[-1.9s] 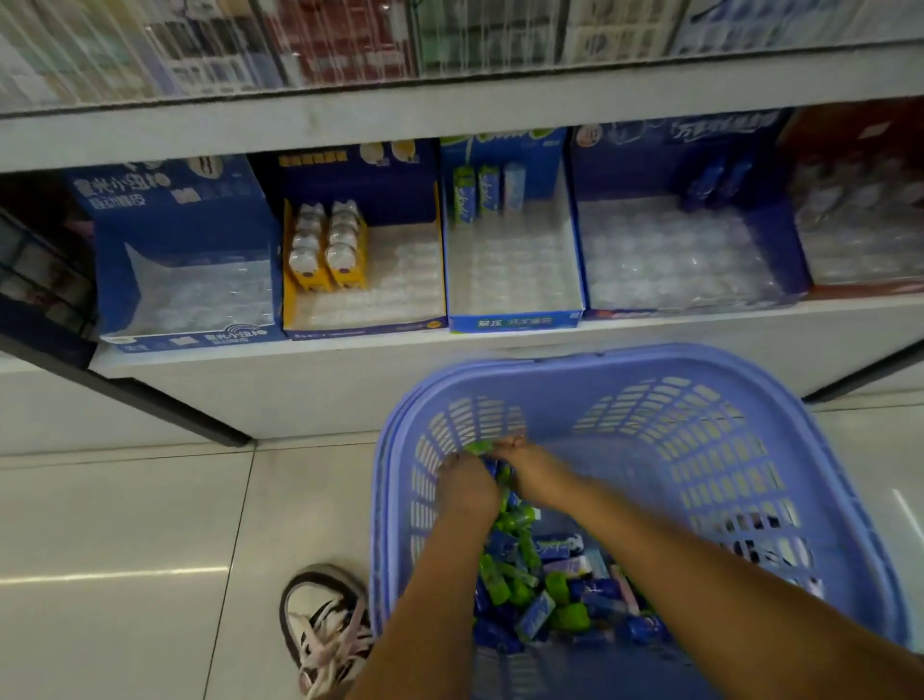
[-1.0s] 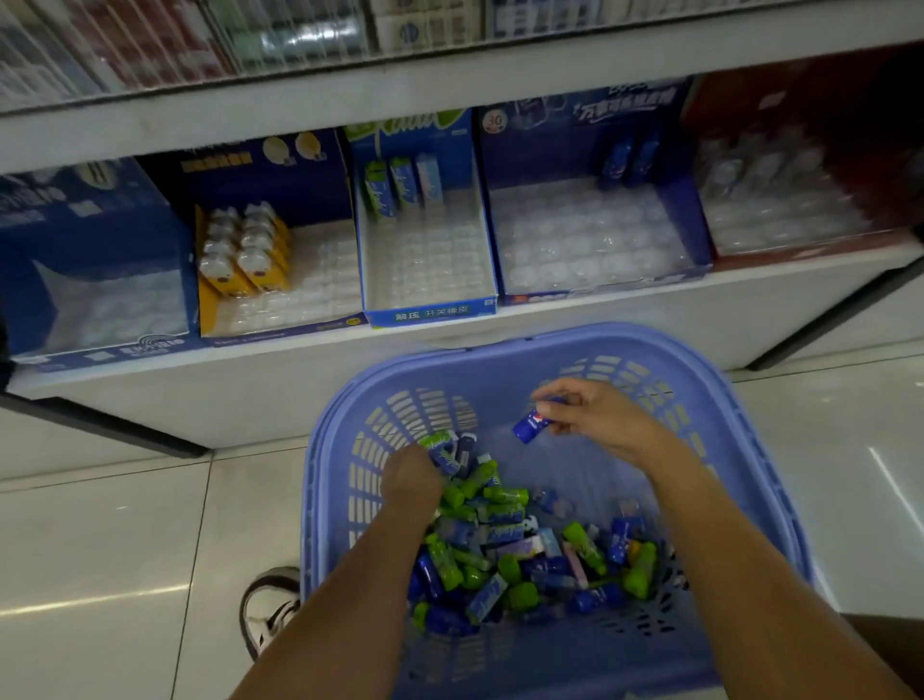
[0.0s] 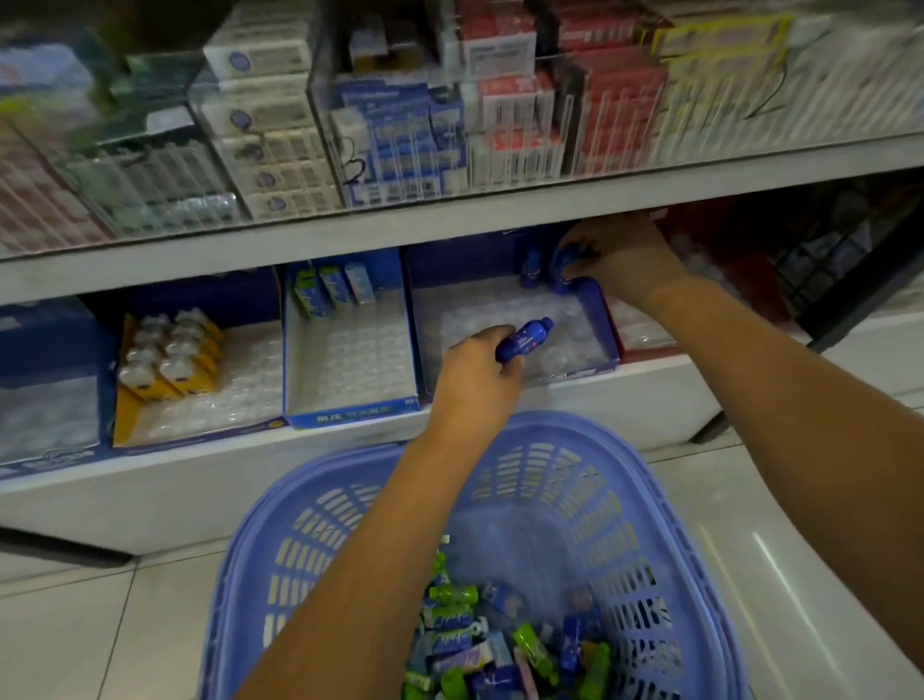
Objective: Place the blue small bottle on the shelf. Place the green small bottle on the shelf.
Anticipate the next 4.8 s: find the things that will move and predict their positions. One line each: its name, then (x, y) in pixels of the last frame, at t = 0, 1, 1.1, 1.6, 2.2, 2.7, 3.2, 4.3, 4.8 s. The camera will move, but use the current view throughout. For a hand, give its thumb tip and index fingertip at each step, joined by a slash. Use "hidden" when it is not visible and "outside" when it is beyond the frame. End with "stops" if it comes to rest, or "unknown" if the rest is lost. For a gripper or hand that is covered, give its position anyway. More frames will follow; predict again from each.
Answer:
small blue bottle: (524, 339) (522, 303) (519, 300) (544, 274) (537, 278) (539, 270) stops
small green bottle: (536, 652) (536, 652) (536, 652) (536, 652) (536, 652) (536, 652) (524, 621) (500, 323) (433, 272)
small green bottle: hidden hidden hidden hidden hidden hidden hidden (421, 395) (388, 379)
left hand: (514, 351)/(521, 331) (530, 320)/(515, 293) (529, 317)/(512, 290) (537, 371)/(521, 335) (532, 368)/(526, 338) (449, 593)/(457, 584) (450, 590)/(446, 595) (433, 384)/(431, 404) (388, 368)/(405, 375)
right hand: (569, 272)/(563, 247) (539, 299)/(526, 273) (534, 294)/(526, 269) (544, 274)/(537, 250) (536, 279)/(533, 257) (517, 617)/(526, 605) (534, 635)/(546, 630) (505, 332)/(502, 297) (435, 269)/(421, 247)

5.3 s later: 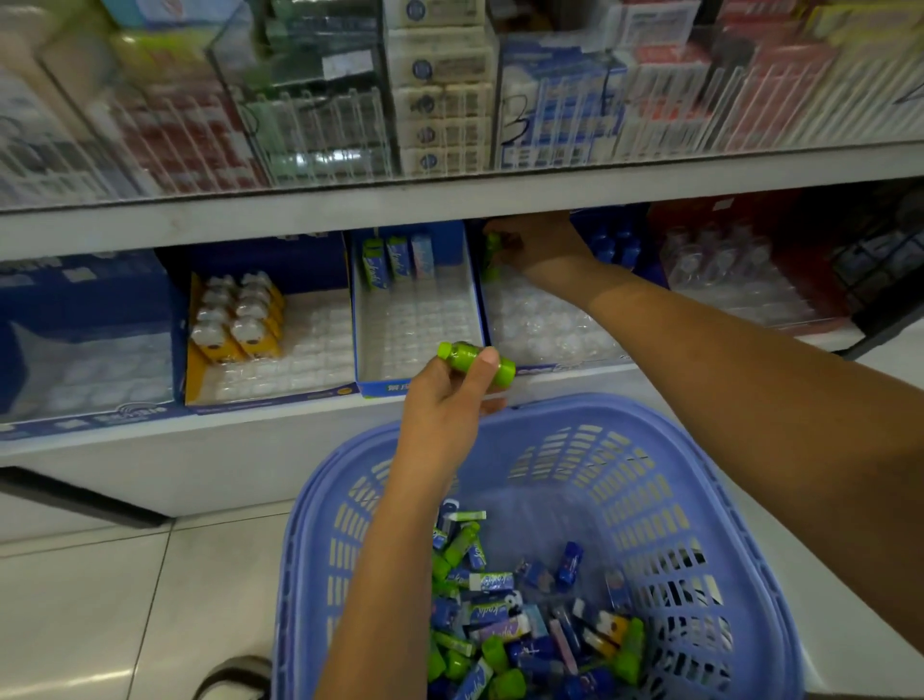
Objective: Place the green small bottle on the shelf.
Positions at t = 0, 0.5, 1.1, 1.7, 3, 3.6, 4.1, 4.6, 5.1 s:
small green bottle: (478, 362) (500, 346) (545, 246) (517, 251) stops
small green bottle: (630, 651) (630, 651) (630, 651) (630, 651) (578, 557) (597, 330) (561, 245) (545, 250) (545, 248)
small green bottle: hidden hidden hidden hidden hidden (513, 371) (499, 340) (498, 340) (492, 336)
left hand: (487, 351)/(499, 359) (528, 364)/(526, 360) (585, 366)/(560, 316) (580, 391)/(561, 336) (507, 610)/(488, 601) (491, 376)/(523, 381) (480, 350)/(509, 350) (480, 349)/(509, 348) (474, 346)/(501, 344)
right hand: (503, 250)/(491, 241) (501, 330)/(487, 320) (558, 239)/(557, 246) (520, 246)/(524, 259) (579, 554)/(588, 565) (602, 315)/(604, 303) (546, 218)/(561, 219) (536, 252)/(542, 228) (530, 250)/(546, 241)

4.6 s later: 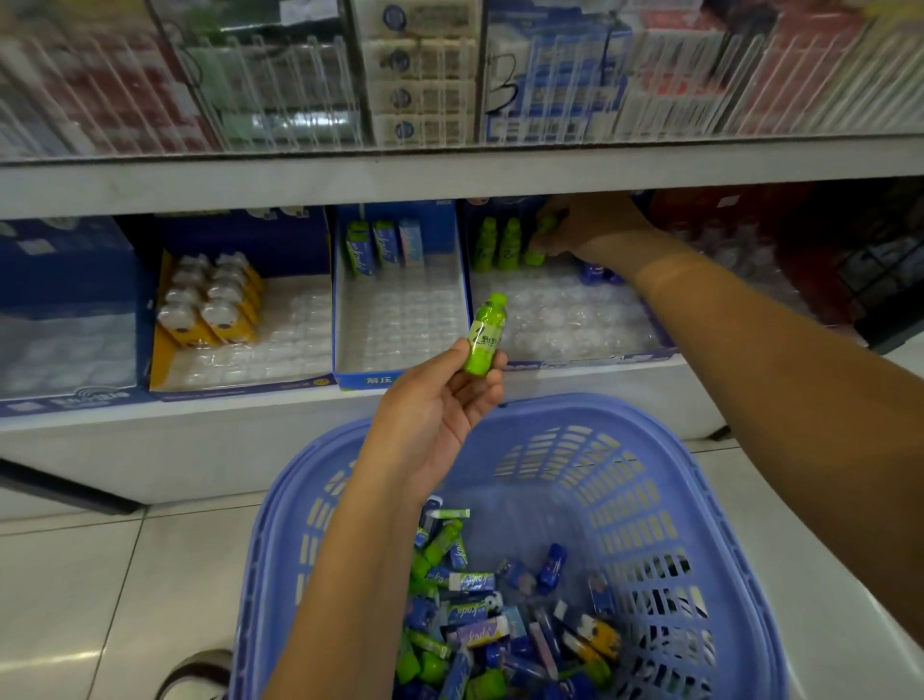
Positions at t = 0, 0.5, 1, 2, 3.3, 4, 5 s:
small green bottle: (485, 335) (479, 330) (485, 332) (500, 253) (487, 263) stops
small green bottle: hidden hidden hidden hidden hidden (513, 474) (514, 264)
small green bottle: hidden hidden hidden hidden hidden (456, 498) (465, 357)
left hand: (464, 343)/(496, 343) (458, 339)/(487, 339) (465, 341)/(493, 341) (539, 397)/(527, 335) (387, 647)/(386, 633) (470, 508)/(458, 505) (461, 342)/(476, 331)
right hand: (530, 243)/(538, 218) (524, 240)/(542, 232) (524, 243)/(548, 220) (506, 252)/(499, 231) outside/(497, 679) (514, 499)/(493, 460) (511, 277)/(518, 243)

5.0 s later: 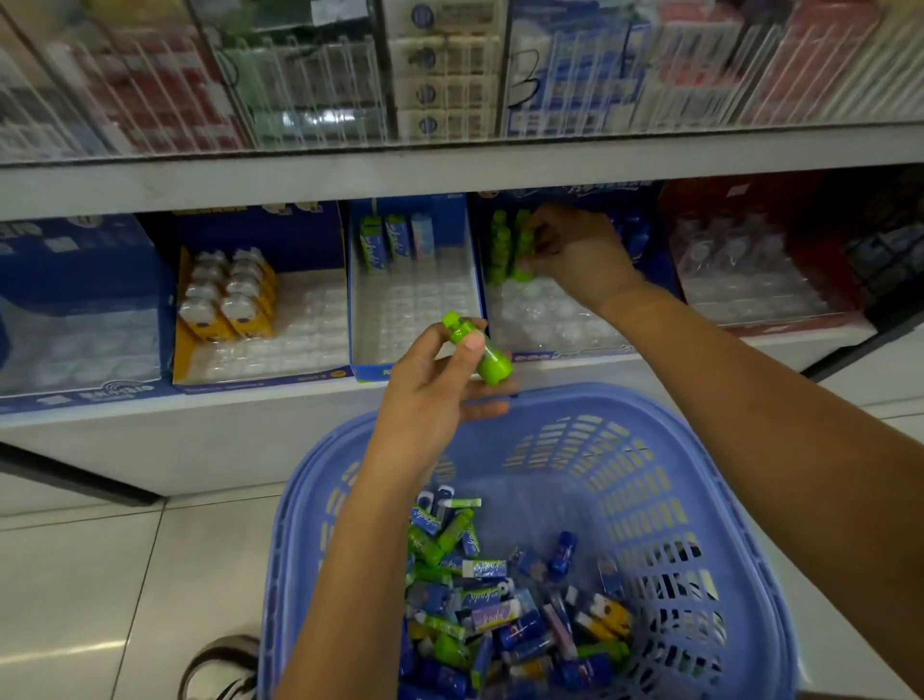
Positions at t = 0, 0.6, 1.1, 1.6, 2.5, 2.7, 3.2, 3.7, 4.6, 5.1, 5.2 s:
small green bottle: (524, 255) (525, 254) (504, 258) (500, 259) (528, 252) stops
small green bottle: (478, 348) (504, 338) (544, 329) (536, 328) (565, 272) (563, 246) (551, 252) stops
small green bottle: hidden hidden hidden hidden hidden hidden hidden (453, 535) (476, 506) (552, 425) (570, 381)
small green bottle: hidden hidden hidden hidden hidden hidden hidden hidden hidden (501, 503) (514, 474)
left hand: (477, 333)/(491, 321) (518, 356)/(517, 344) (545, 343)/(528, 338) (543, 340)/(530, 344) (561, 350)/(532, 315) (560, 363)/(546, 329) (562, 364)/(557, 342) (422, 576)/(428, 543) (428, 553)/(436, 536) (512, 505)/(501, 500) (527, 479)/(520, 471)
right hand: (522, 269)/(528, 235) (504, 252)/(514, 219) (493, 276)/(498, 257) (504, 271)/(504, 261) (565, 272)/(575, 250) (564, 253)/(571, 227) (552, 258)/(560, 248) (505, 529)/(490, 498) (492, 512)/(499, 506) (560, 388)/(563, 419) (568, 358)/(568, 375)

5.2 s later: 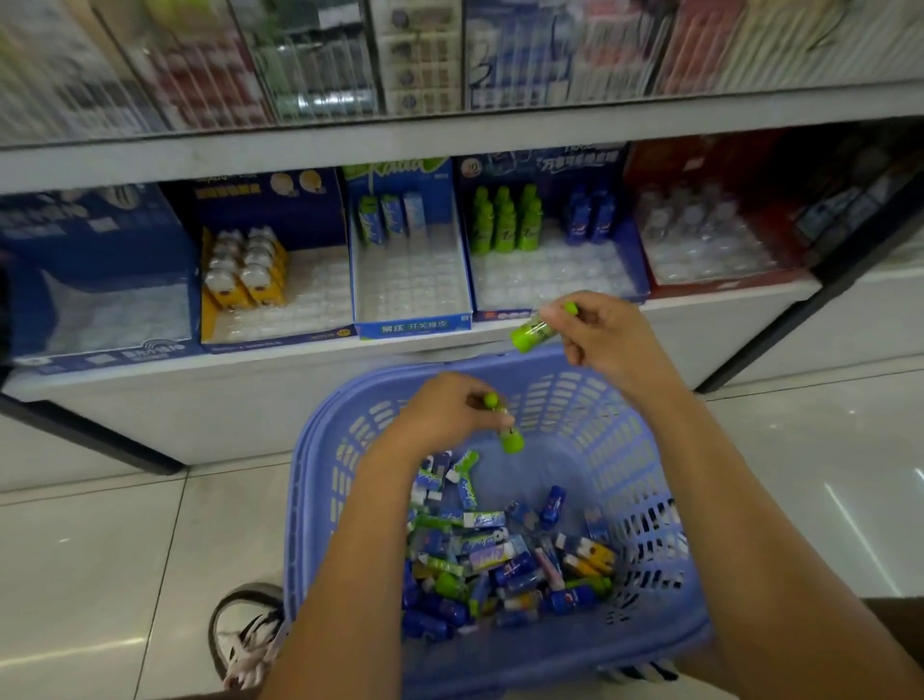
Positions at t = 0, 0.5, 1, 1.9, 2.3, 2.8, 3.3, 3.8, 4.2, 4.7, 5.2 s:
small green bottle: (543, 328) (490, 237) (486, 248) stops
small green bottle: (502, 423) (469, 328) (455, 317) (529, 226) (510, 246) stops
small green bottle: (591, 585) (591, 585) (591, 585) (591, 585) (591, 585) (591, 585) (592, 589) (593, 594) (589, 584) (542, 487) (548, 419)
left hand: (511, 419)/(505, 414) (472, 310)/(461, 299) (449, 298)/(454, 283) (540, 334)/(519, 279) (535, 346)/(520, 290) (517, 395)/(516, 401) (500, 581)/(491, 572) (438, 502)/(448, 498) (447, 569)/(444, 573) (449, 566)/(456, 567) (463, 589)/(443, 574)
right hand: (541, 309)/(543, 325) (473, 236)/(492, 216) (472, 251)/(481, 227) (528, 220)/(531, 197) (506, 241)/(506, 221) (517, 335)/(520, 329) (616, 595)/(602, 571) (613, 597)/(593, 572) (569, 598)/(574, 590) (545, 478)/(530, 477) (561, 402)/(547, 398)

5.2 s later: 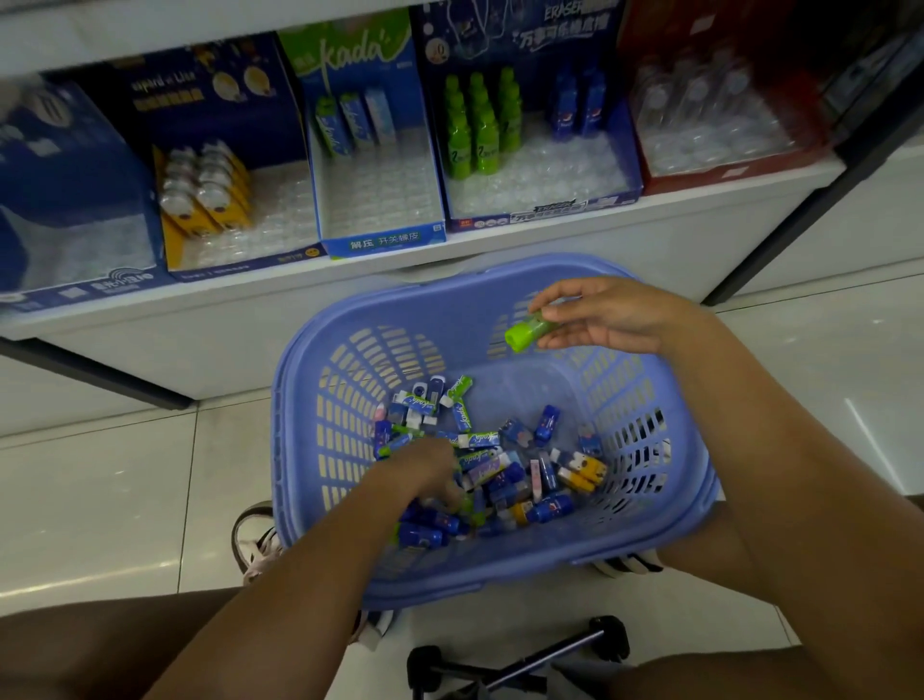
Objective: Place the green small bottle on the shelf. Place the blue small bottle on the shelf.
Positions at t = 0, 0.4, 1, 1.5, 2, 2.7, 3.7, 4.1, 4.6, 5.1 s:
small green bottle: (530, 331) (550, 245) (542, 133) (526, 144) (522, 149) (524, 138) stops
small green bottle: hidden (471, 299) (434, 203) (443, 198) (445, 194) (476, 188) (472, 175) (471, 177) (471, 168) (471, 168)
left hand: (457, 499)/(437, 486) (452, 293)/(465, 310) (410, 194)/(441, 190) (419, 190)/(443, 195) (424, 191)/(438, 194) (458, 204)/(457, 180) (497, 280)/(478, 209) (489, 287)/(476, 216) (448, 432)/(455, 425) (473, 454)/(475, 447)
right hand: (544, 313)/(529, 310) (553, 214)/(537, 236) (529, 96)/(548, 99) (515, 127)/(525, 99) (507, 147)/(517, 112) (460, 157)/(460, 134) (463, 178)/(461, 148) (468, 163)/(453, 142) (518, 386)/(513, 372) (549, 417)/(549, 415)

